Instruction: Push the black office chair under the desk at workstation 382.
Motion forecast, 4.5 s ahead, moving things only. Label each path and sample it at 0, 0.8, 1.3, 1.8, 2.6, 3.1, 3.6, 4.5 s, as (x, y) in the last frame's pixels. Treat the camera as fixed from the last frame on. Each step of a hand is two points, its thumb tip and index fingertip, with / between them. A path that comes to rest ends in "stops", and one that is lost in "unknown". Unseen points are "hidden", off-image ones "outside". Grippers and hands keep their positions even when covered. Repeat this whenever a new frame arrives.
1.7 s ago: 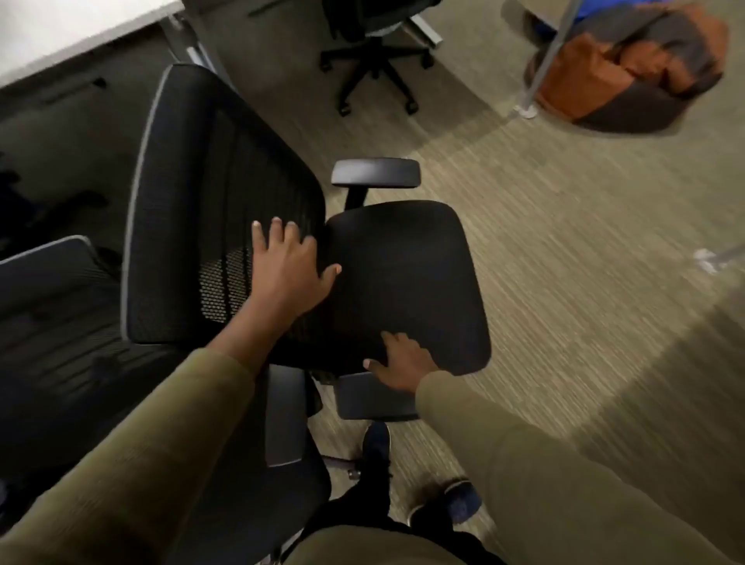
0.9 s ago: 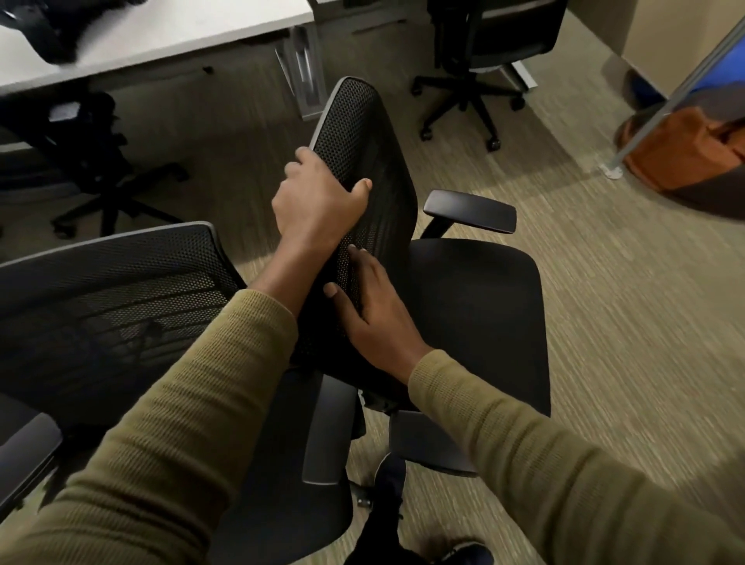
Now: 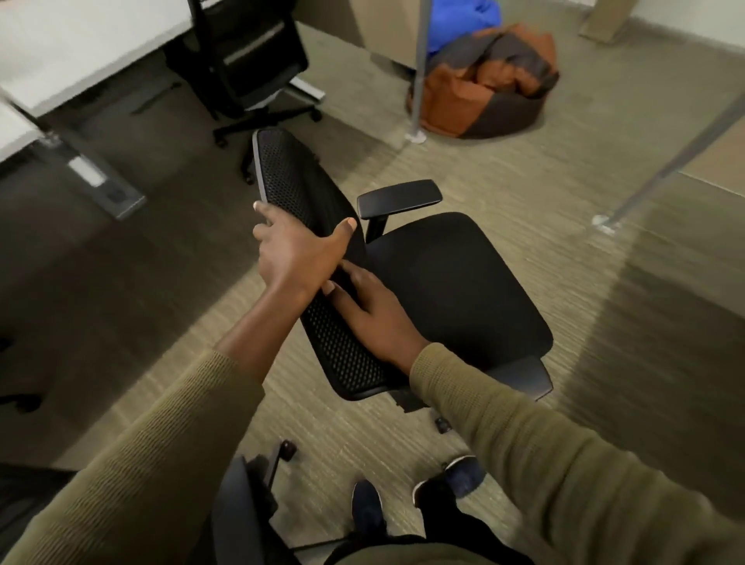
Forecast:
black mesh-back office chair: (390, 285) (638, 179) (674, 115) (711, 96) (717, 56) outside outside outside
left hand: (359, 208)/(260, 194) (653, 116)/(601, 115) (738, 55)/(684, 70) (699, 4)/(662, 29) outside/(702, 2) outside outside outside
right hand: (335, 275)/(338, 256) (623, 156)/(621, 168) (710, 87)/(713, 133) outside outside outside outside outside

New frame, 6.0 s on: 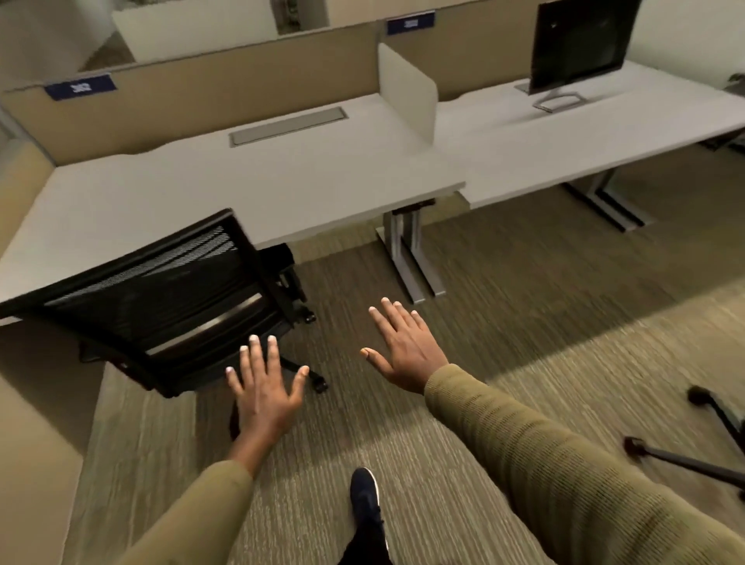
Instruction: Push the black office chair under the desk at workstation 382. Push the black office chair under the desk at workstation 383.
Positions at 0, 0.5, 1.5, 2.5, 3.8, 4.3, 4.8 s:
black mesh-back office chair: (716, 448) (716, 448) (716, 448) (716, 448) outside outside outside
left hand: (308, 370)/(275, 343) (463, 378)/(437, 341) (730, 403)/(701, 358) outside outside outside outside
right hand: (369, 350)/(380, 308) (499, 378)/(517, 345) outside outside outside outside outside

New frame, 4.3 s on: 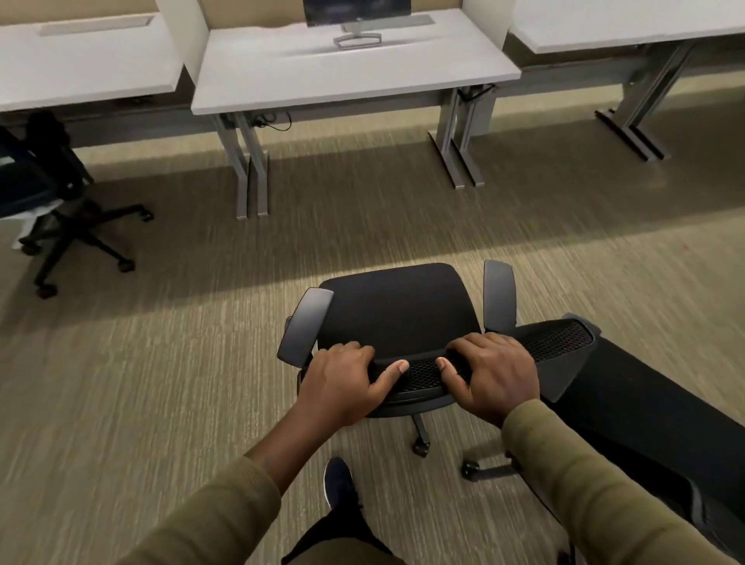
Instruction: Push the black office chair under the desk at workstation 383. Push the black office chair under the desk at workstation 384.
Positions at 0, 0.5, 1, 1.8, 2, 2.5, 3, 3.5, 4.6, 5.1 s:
black mesh-back office chair: (407, 355) (377, 284) (371, 218) (356, 168) (349, 160) (333, 144) (326, 140) (326, 132) stops
left hand: (402, 361)/(365, 375) (372, 238)/(343, 251) (362, 146)/(339, 163) (340, 79)/(323, 105) (331, 71)/(315, 95) (308, 53)/(292, 76) (298, 53)/(285, 75) (301, 61)/(284, 57) (373, 190)/(352, 170) (364, 290)/(341, 263)
right hand: (441, 358)/(455, 355) (400, 237)/(412, 241) (412, 136)/(426, 144) (378, 81)/(386, 78) (367, 69)/(376, 71) (341, 49)/(352, 56) (335, 60)/(344, 53) (358, 86)/(366, 60) (387, 198)/(404, 166) (378, 306)/(396, 262)

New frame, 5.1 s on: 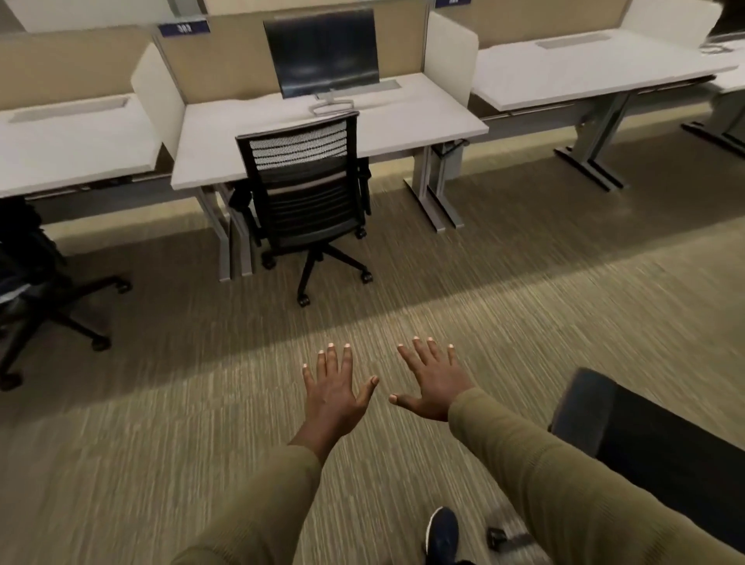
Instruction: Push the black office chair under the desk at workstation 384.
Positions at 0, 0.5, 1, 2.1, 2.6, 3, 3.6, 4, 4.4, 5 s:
black mesh-back office chair: (663, 454) (663, 454) outside outside outside (720, 301) (697, 202) (684, 164) (653, 126) (638, 96)
left hand: (374, 377)/(345, 346) (441, 419)/(406, 379) (669, 505)/(605, 446) outside outside/(699, 346) (699, 234)/(661, 256) (674, 152)/(649, 173) (666, 109)/(652, 128) (647, 82)/(630, 100) (630, 62)/(615, 74)
right hand: (392, 396)/(405, 342) (437, 450)/(443, 384) outside/(677, 498) outside outside outside (723, 182)/(720, 182) (699, 137)/(699, 134) (683, 88)/(670, 97) (657, 63)/(645, 70)

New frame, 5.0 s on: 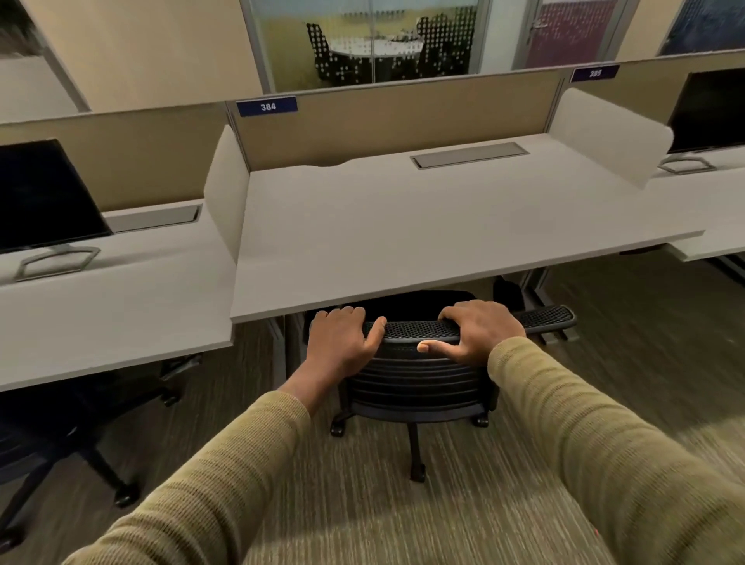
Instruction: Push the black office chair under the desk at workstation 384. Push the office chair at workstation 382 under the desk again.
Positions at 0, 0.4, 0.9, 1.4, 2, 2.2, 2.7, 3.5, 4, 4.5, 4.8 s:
black mesh-back office chair: (419, 373) (438, 315) (446, 300) (448, 307) (447, 315) (443, 317) (393, 335) hidden hidden hidden hidden
left hand: (384, 315)/(359, 331) (404, 272)/(382, 287) (412, 264)/(390, 281) (409, 274)/(387, 290) (410, 282)/(386, 299) (410, 287)/(386, 303) (343, 310)/(323, 307) outside outside outside outside
right hand: (421, 341)/(440, 315) (442, 285)/(452, 271) (451, 277)/(458, 263) (450, 282)/(452, 268) (449, 291)/(454, 274) (450, 293)/(454, 277) (355, 286)/(362, 276) outside outside outside outside

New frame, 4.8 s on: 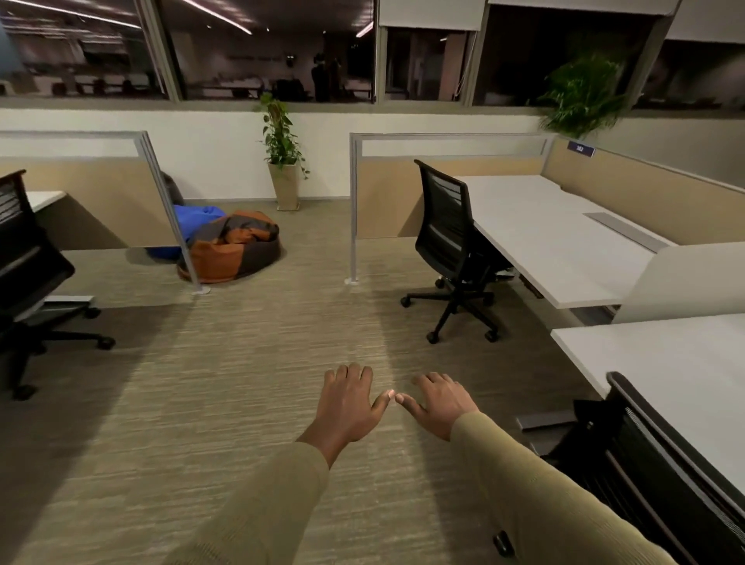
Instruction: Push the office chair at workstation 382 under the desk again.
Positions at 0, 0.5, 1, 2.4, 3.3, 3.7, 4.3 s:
black mesh-back office chair: (454, 242) (454, 242) (454, 242) (454, 242) (441, 248) (429, 252) (424, 264)
left hand: (387, 384)/(364, 368) (355, 293)/(343, 288) (366, 244)/(355, 242) (408, 173)/(407, 170) (430, 170)/(425, 180) (414, 173)/(406, 180) (408, 175)/(401, 184)
right hand: (395, 387)/(412, 374) (360, 294)/(377, 294) (373, 243)/(386, 247) (413, 166)/(421, 166) (428, 180)/(446, 189) (408, 182)/(425, 191) (401, 185)/(423, 198)

